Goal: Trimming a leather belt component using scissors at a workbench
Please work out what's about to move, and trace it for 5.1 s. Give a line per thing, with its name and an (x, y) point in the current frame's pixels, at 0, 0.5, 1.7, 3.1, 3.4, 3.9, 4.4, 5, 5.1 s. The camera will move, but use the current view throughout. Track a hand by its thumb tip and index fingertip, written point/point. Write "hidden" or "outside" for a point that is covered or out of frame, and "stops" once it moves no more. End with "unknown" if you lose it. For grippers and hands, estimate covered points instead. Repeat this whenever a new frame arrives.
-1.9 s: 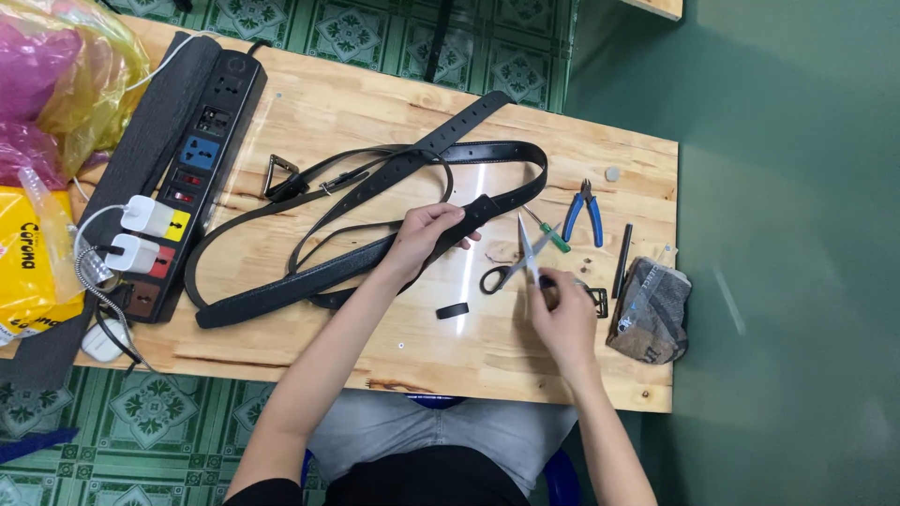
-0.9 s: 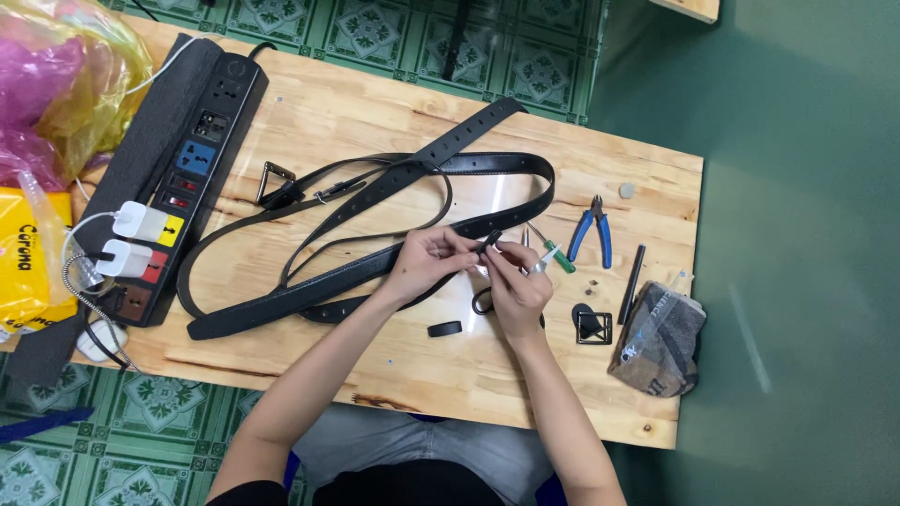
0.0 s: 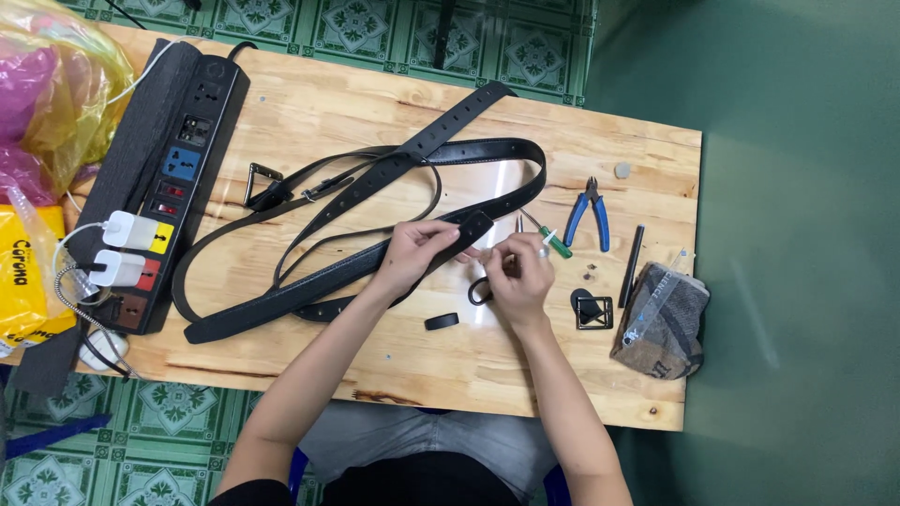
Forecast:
black-handled scissors: (515, 266) (515, 266) (515, 270) (543, 312) (534, 309) (549, 330) (566, 320) (526, 297) (515, 296)
wide black leather belt: (364, 261) (364, 260) (358, 262) (346, 267) stops
left hand: (462, 233)/(471, 229) (454, 223)/(462, 210) (450, 242)/(457, 220) (453, 250)/(465, 242) (454, 246)/(464, 238) (449, 242)/(460, 235) (448, 241)/(457, 232) (455, 239)/(466, 237) (454, 237)/(467, 237)
right hand: (496, 246)/(499, 252) (544, 230)/(570, 208) (501, 276)/(501, 276) (547, 326)/(551, 313) (531, 318)/(526, 303) (555, 326)/(567, 324) (582, 331)/(589, 333) (523, 312)/(528, 313) (514, 309)/(519, 310)

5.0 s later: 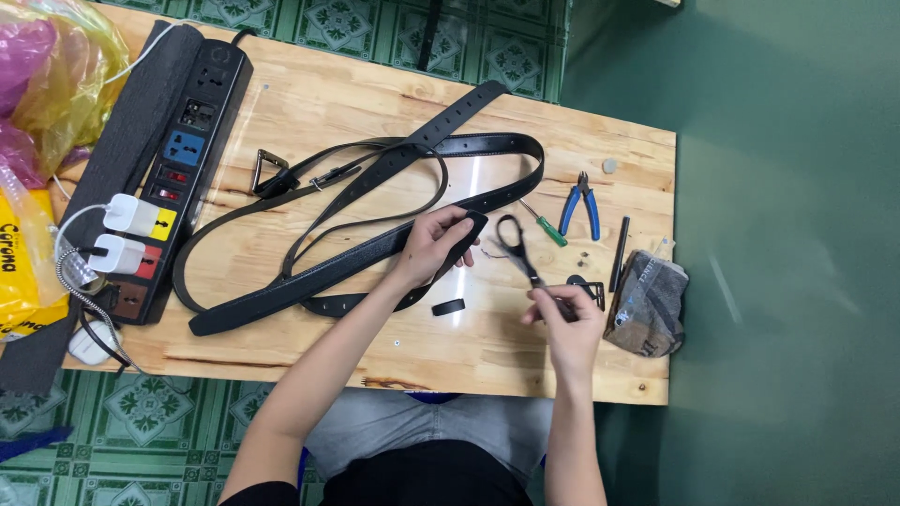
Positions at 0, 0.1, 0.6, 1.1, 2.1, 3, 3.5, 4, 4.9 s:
black-handled scissors: (536, 278) (525, 278) (515, 275) (512, 272) (511, 281) (512, 277) (511, 270) stops
left hand: (470, 224)/(480, 222) (469, 222)/(481, 222) (469, 221)/(480, 224) (475, 236)/(483, 229) (470, 248)/(474, 241) (471, 248)/(476, 244) (470, 237)/(473, 241) (445, 214)/(452, 232) (470, 243)/(475, 239)
right hand: (535, 292)/(540, 292) (527, 290)/(532, 290) (517, 286)/(520, 286) (519, 282)/(526, 291) (523, 290)/(533, 291) (526, 291)/(522, 298) (523, 307)/(530, 281) (534, 297)/(536, 284) (527, 305)/(534, 283)

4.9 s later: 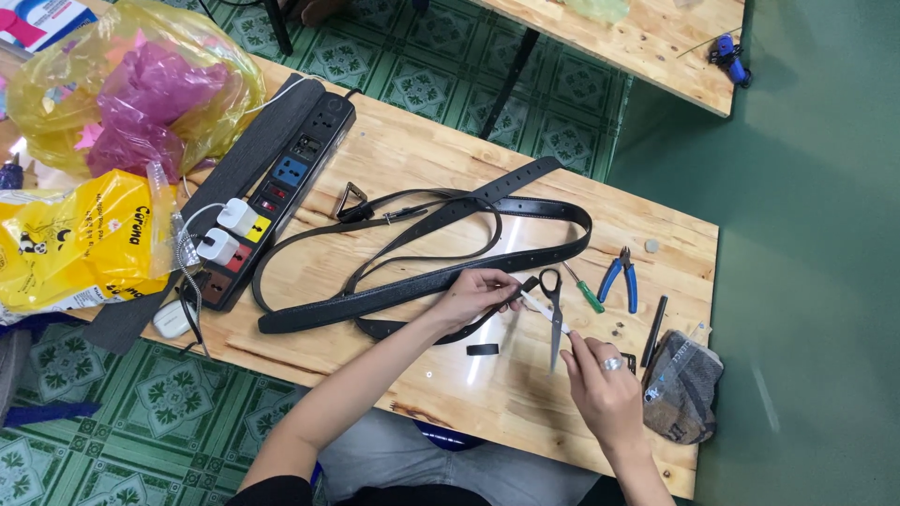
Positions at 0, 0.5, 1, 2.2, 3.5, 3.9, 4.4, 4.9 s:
right hand: (565, 353)/(575, 333) (576, 350)/(593, 329) (579, 345)/(568, 353) (572, 341)/(565, 341) (566, 356)/(559, 347) (582, 343)/(569, 351) (581, 343)/(582, 328) (571, 344)/(579, 328)

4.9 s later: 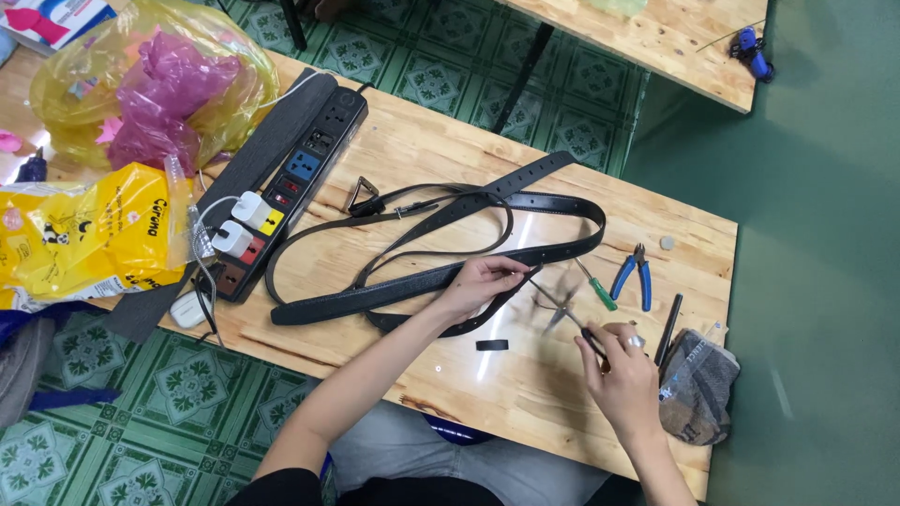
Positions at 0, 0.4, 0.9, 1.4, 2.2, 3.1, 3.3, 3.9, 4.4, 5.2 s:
black-handled scissors: (564, 309) (571, 320) (571, 325) (565, 316) (545, 307) (560, 316) (618, 311) (654, 292) stops
left hand: (521, 280)/(527, 268) (528, 295)/(532, 277) (524, 287)/(528, 276) (520, 277)/(525, 265) (524, 281)/(525, 264) (511, 259)/(512, 247) (509, 252)/(519, 248) (532, 277)/(536, 283) (556, 287)/(556, 291) (549, 306)/(549, 286)
right hand: (582, 341)/(590, 325) (588, 344)/(607, 319) (584, 342)/(585, 336) (583, 335)/(579, 326) (552, 333)/(566, 304) (581, 345)/(562, 333) (636, 342)/(625, 327) (664, 315)/(674, 314) (557, 287)/(562, 277) (555, 300)/(563, 276)

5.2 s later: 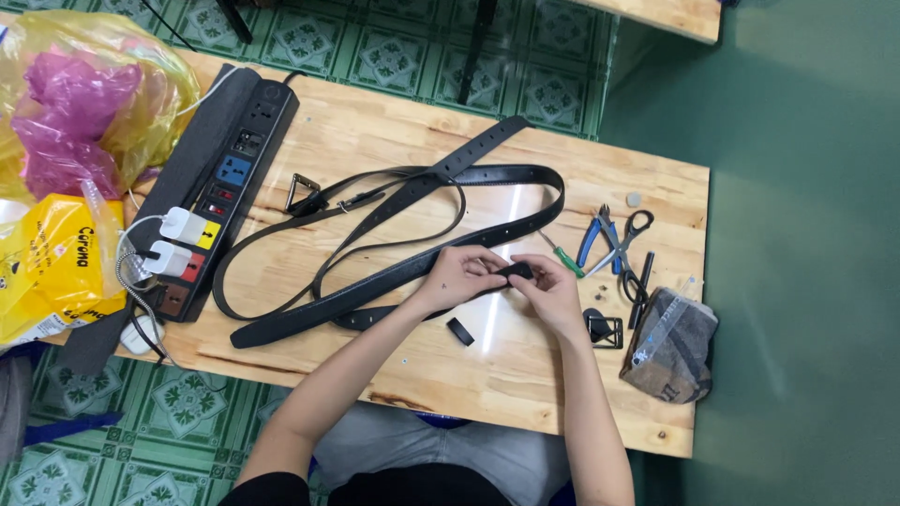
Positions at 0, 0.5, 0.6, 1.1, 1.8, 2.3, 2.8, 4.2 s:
left hand: (505, 283)/(505, 263) (493, 257)/(494, 242) (497, 261)/(499, 250) (502, 276)/(501, 260) (501, 274)/(504, 262) (496, 269)/(497, 257) (498, 273)/(499, 256) (500, 277)/(504, 263)
right hand: (508, 277)/(515, 251) (507, 268)/(511, 262) (506, 265)/(509, 254) (505, 266)/(504, 265) (510, 271)/(512, 274) (558, 264)/(556, 264) (504, 269)/(503, 260) (516, 272)/(512, 276)

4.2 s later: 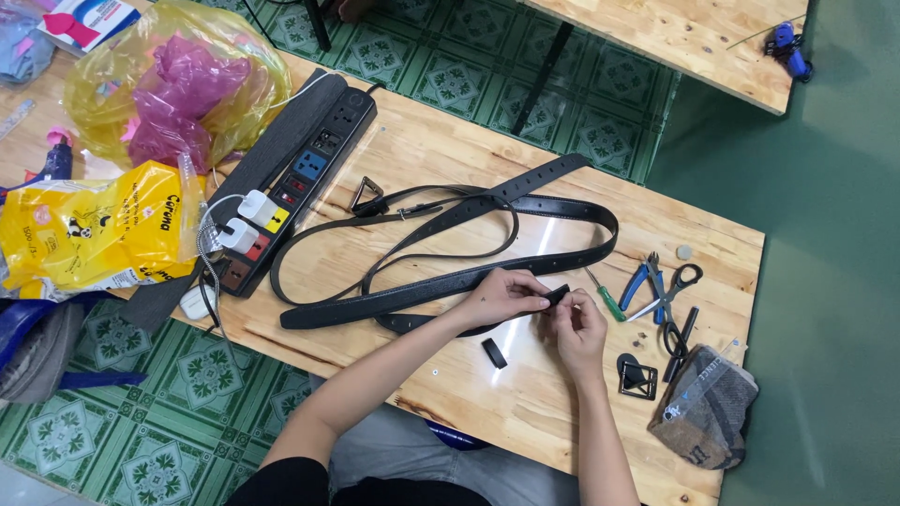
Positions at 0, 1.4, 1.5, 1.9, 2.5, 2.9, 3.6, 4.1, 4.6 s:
right hand: (563, 304)/(559, 307) (554, 307)/(559, 307) (553, 307)/(559, 308) (561, 307)/(564, 309) (565, 301)/(557, 297) (555, 297)/(554, 296) (551, 302)/(559, 307) (565, 302)/(567, 307) (575, 298)/(578, 299)

